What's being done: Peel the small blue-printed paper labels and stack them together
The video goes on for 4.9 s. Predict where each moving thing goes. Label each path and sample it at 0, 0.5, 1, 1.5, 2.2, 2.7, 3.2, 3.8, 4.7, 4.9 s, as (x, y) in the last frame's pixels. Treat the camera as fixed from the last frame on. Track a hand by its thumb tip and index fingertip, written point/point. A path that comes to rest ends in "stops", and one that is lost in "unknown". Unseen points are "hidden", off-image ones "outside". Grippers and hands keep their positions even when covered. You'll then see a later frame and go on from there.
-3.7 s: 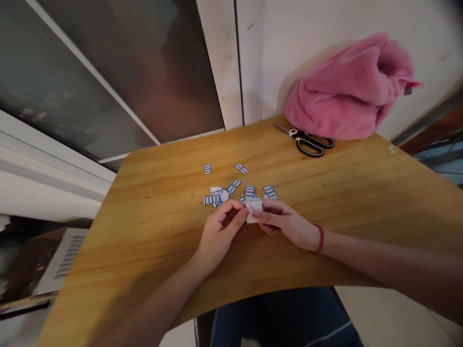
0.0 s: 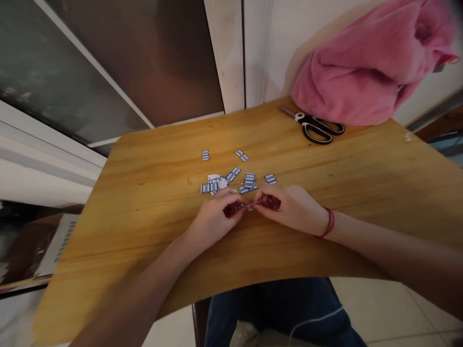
left hand: (244, 208)/(249, 207) (250, 214)/(252, 214) (249, 215)/(250, 213) (249, 214)/(250, 212) stops

